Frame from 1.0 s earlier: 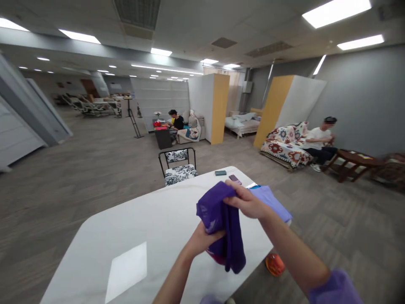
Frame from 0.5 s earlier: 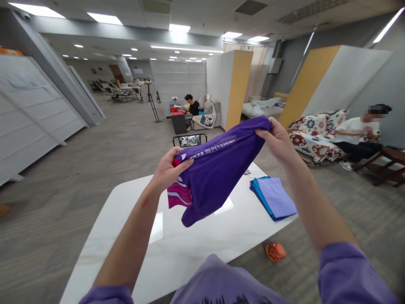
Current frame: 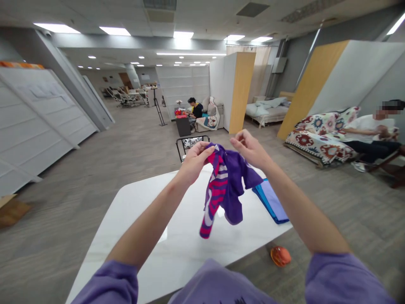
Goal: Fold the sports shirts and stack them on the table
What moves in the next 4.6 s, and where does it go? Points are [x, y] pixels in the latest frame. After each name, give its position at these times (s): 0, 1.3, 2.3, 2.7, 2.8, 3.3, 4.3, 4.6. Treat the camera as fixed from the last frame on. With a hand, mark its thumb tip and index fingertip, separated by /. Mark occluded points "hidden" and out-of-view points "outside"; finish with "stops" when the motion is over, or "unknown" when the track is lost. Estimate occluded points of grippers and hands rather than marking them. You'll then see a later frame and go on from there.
dark purple shirt with pink striped sleeve: [227, 182] [282, 183] [85, 208] [88, 209] [87, 205] [132, 217] stops
left hand: [215, 146]/[212, 146] [247, 154]/[243, 152] [29, 199]/[33, 201] [74, 179]/[70, 179] [78, 186]/[76, 184] [82, 242]/[85, 239] [170, 223]/[167, 218] [198, 215]/[195, 209]
right hand: [228, 142]/[236, 141] [345, 133]/[329, 141] [113, 168]/[124, 172] [109, 169]/[115, 169] [110, 179]/[115, 176] [125, 227]/[126, 221] [206, 205]/[206, 200] [240, 195]/[244, 191]

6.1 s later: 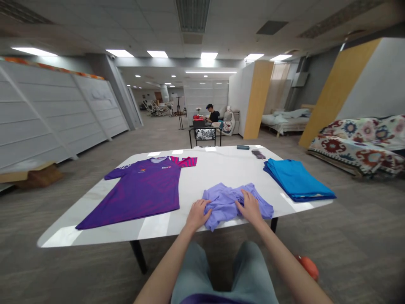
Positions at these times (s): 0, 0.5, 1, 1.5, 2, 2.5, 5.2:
lavender shirt with colorful print: [231, 203] [225, 172] [218, 202] [223, 203] [221, 210] [228, 211] [127, 215]
left hand: [211, 210]/[212, 203] [187, 166]/[187, 164] [191, 219]/[190, 217] [202, 212]/[203, 202] [200, 227]/[200, 224] [218, 237]/[220, 232] [71, 170]/[59, 178]
right hand: [236, 201]/[238, 192] [253, 167]/[255, 175] [250, 206]/[250, 207] [262, 204]/[263, 204] [254, 209]/[255, 202] [278, 210]/[277, 210] [149, 155]/[157, 159]

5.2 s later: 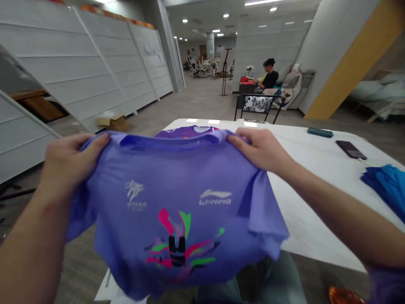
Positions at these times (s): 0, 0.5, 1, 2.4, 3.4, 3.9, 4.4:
lavender shirt with colorful print: [178, 215] [192, 147] [189, 163] [173, 216] [163, 278] [176, 61] [170, 91]
left hand: [109, 140]/[101, 146] [183, 131]/[180, 125] [169, 198]/[169, 184] [137, 235]/[130, 222] [105, 238]/[109, 237] [83, 3]/[100, 23] unknown
right hand: [228, 136]/[234, 145] [213, 130]/[218, 122] [216, 196]/[216, 192] [243, 251]/[231, 248] [254, 255]/[249, 249] outside [223, 99]/[225, 98]

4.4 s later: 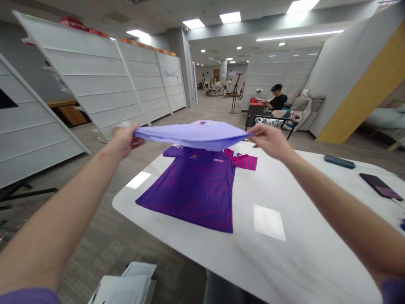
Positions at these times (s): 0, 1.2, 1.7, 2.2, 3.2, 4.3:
lavender shirt with colorful print: [195, 133] [206, 189] stops
blue sports shirt with chest logos: outside outside outside outside [356, 290] outside
right hand: [246, 138]/[248, 136] outside outside outside outside unknown

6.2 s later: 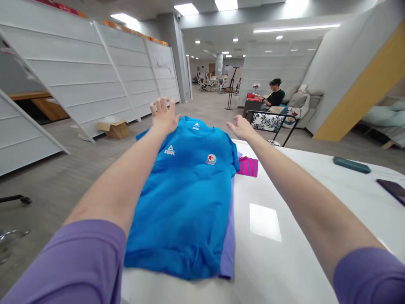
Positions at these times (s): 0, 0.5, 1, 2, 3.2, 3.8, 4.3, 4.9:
blue sports shirt with chest logos: [184, 194] [181, 203] [183, 206] [181, 211] [172, 206] [180, 217] stops
left hand: [184, 116]/[177, 105] [156, 218]/[155, 201] [185, 187]/[179, 177] [210, 187]/[203, 175] [215, 200]/[211, 190] unknown
right hand: [225, 125]/[233, 122] [233, 167]/[238, 166] [226, 152]/[227, 151] [194, 146]/[197, 145] outside unknown

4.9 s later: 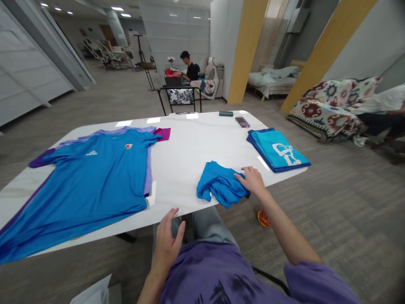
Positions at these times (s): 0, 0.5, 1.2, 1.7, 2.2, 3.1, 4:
blue sports shirt with chest logos: [223, 183] [220, 172] [195, 182] [204, 179] [200, 186] [212, 176] [194, 197]
left hand: [182, 224]/[178, 210] [170, 234]/[170, 221] [159, 235]/[157, 221] [189, 201]/[188, 191] [160, 221]/[157, 225] [164, 141]/[168, 145] [171, 169]/[171, 169]
right hand: [236, 175]/[239, 171] [228, 106]/[230, 108] [199, 230]/[195, 227] [222, 156]/[227, 157] [241, 179]/[245, 179] [267, 152]/[264, 152] [222, 160]/[224, 160]

